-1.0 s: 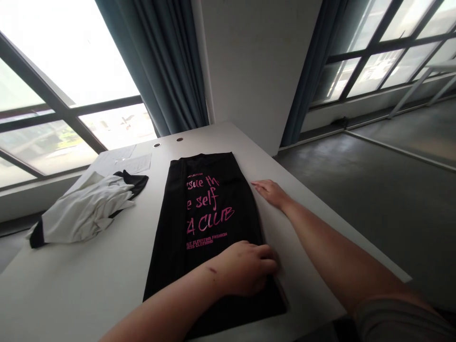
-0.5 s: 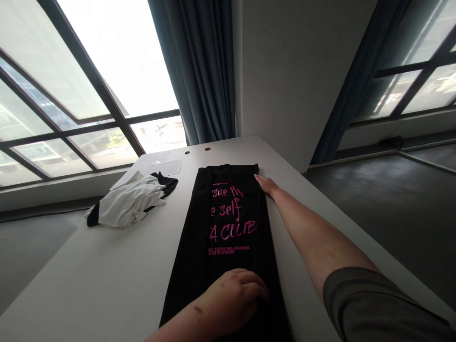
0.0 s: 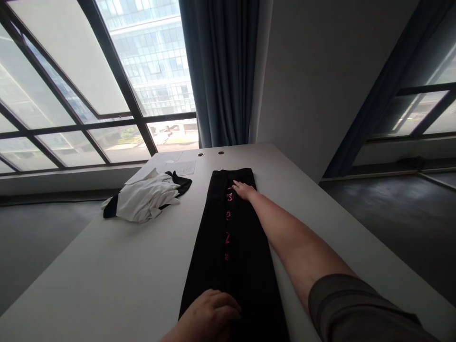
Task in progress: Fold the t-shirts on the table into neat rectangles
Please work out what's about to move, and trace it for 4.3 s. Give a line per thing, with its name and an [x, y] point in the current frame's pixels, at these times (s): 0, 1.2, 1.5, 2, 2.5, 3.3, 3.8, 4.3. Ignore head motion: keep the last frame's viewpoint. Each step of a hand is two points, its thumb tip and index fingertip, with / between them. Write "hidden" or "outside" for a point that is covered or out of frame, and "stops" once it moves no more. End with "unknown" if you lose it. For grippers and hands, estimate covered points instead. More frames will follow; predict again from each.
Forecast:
black t-shirt with pink lettering: [232, 242] [229, 242] [227, 244] [227, 247] [228, 248] [229, 248] [228, 247] [231, 233]
left hand: [226, 327]/[242, 323] [212, 272]/[217, 260] outside/[218, 308] [160, 335]/[183, 326] [174, 316]/[195, 310] [186, 284]/[205, 273] [187, 310]/[199, 305] [201, 246]/[197, 247]
right hand: [233, 186]/[234, 181] [236, 313]/[222, 282] outside/[232, 312] [290, 333]/[261, 319] [294, 341]/[255, 315] [271, 327]/[250, 300] outside/[260, 327] [259, 250]/[263, 251]

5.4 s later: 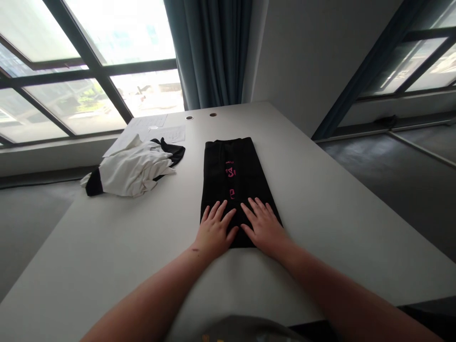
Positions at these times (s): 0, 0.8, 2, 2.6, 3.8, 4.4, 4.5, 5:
black t-shirt with pink lettering: [235, 190] [239, 195] [238, 200] [247, 226] [248, 225] [250, 233] [250, 235] [248, 231]
left hand: [236, 228]/[237, 211] [201, 209]/[201, 198] [204, 250]/[209, 241] [209, 219]/[212, 212] [207, 184]/[207, 182] [215, 194]/[219, 187] [228, 196]/[225, 183] [226, 194]/[224, 180]
right hand: [244, 222]/[241, 204] [273, 201]/[272, 195] [284, 240]/[278, 239] [273, 215]/[277, 219] [269, 176]/[272, 176] [267, 189]/[257, 182] [253, 194]/[249, 181] [257, 186]/[254, 173]

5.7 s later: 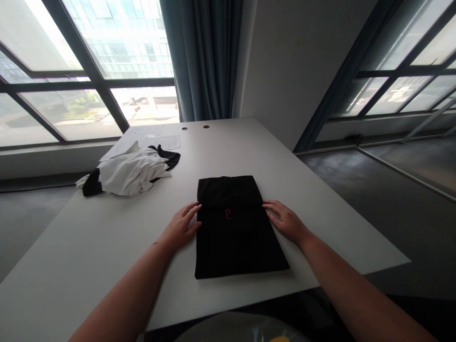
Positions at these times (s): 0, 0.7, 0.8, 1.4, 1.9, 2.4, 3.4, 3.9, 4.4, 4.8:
black t-shirt with pink lettering: [235, 224] [236, 225] [235, 225] [235, 226] [234, 223] [235, 225] [238, 207] [233, 208] [230, 209] [236, 209]
left hand: [198, 221]/[201, 205] [202, 187]/[201, 179] [201, 187]/[201, 179] [212, 199]/[213, 187] [208, 283]/[215, 262] [199, 269]/[212, 253] [204, 190]/[203, 189] [213, 190]/[213, 183] [217, 193]/[217, 189] [216, 194]/[215, 188]
right hand: [269, 213]/[262, 207] [255, 184]/[249, 181] [256, 184]/[251, 181] [255, 197]/[251, 189] [271, 275]/[253, 247] [287, 253]/[264, 240] [265, 188]/[260, 190] [253, 191]/[248, 181] [240, 193]/[239, 186] [254, 188]/[253, 186]

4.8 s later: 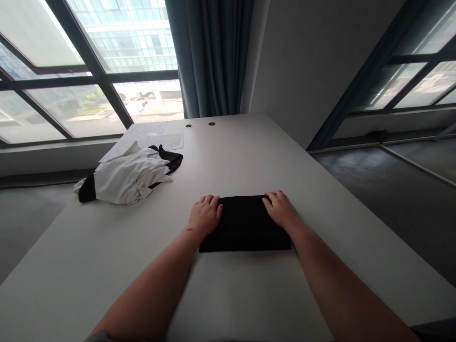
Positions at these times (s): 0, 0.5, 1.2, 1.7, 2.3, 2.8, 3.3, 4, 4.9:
black t-shirt with pink lettering: [244, 223] [246, 224] [246, 222] [250, 196] [277, 142] [282, 143] stops
left hand: [221, 205]/[220, 198] [237, 217]/[234, 200] [224, 208]/[221, 197] [205, 196]/[209, 195] [209, 199]/[210, 197] [209, 200]/[210, 197] [209, 201]/[210, 197] stops
right hand: [264, 198]/[263, 195] [265, 199]/[266, 193] [265, 211]/[258, 204] [265, 179]/[261, 176] [291, 148]/[297, 144] [295, 151]/[302, 148] [282, 163]/[282, 159] [278, 155]/[279, 150] [242, 197]/[245, 185]

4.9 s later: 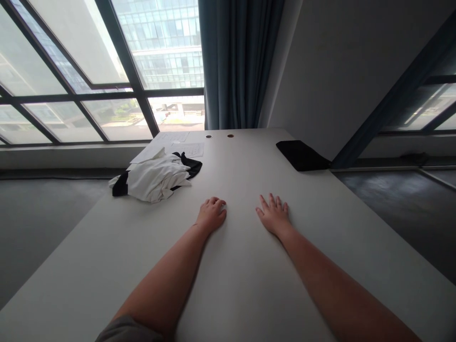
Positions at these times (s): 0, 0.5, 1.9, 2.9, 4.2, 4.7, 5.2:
white t-shirt: [155, 177] [155, 177] [155, 177] [161, 172] [171, 181] [197, 188] [212, 197]
left hand: [224, 211]/[225, 204] [219, 222]/[220, 210] [180, 193]/[171, 182] [179, 187]/[176, 176] [155, 189]/[151, 187] [209, 197]/[208, 197] [203, 192]/[196, 181]
right hand: [257, 208]/[261, 197] [253, 221]/[252, 207] [253, 220]/[253, 207] [254, 220]/[253, 207] [254, 220]/[253, 207] [253, 220]/[252, 207] [251, 220]/[243, 206]

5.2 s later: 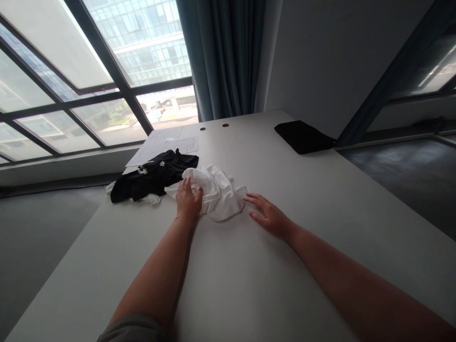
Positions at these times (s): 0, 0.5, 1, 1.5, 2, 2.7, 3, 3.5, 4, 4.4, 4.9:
white t-shirt: [210, 193] [210, 193] [223, 189] [224, 198] [227, 202] [232, 213] [240, 225] [237, 230] [231, 253] stops
left hand: [199, 189]/[191, 178] [216, 198]/[214, 180] [235, 213]/[243, 207] [223, 199]/[225, 195] [224, 205]/[223, 199] [220, 201]/[218, 204] [217, 196]/[217, 200] [213, 192]/[213, 200] [218, 196]/[223, 192] [219, 205]/[224, 192] [216, 209]/[220, 207]
right hand: [251, 213]/[242, 200] [248, 226]/[236, 214] [261, 203]/[253, 196] [252, 209]/[247, 193] [262, 215]/[248, 208] [265, 245]/[251, 250] [265, 279]/[266, 275] [245, 220]/[237, 208] [242, 242]/[232, 241] [245, 224]/[237, 213] [260, 203]/[254, 198]

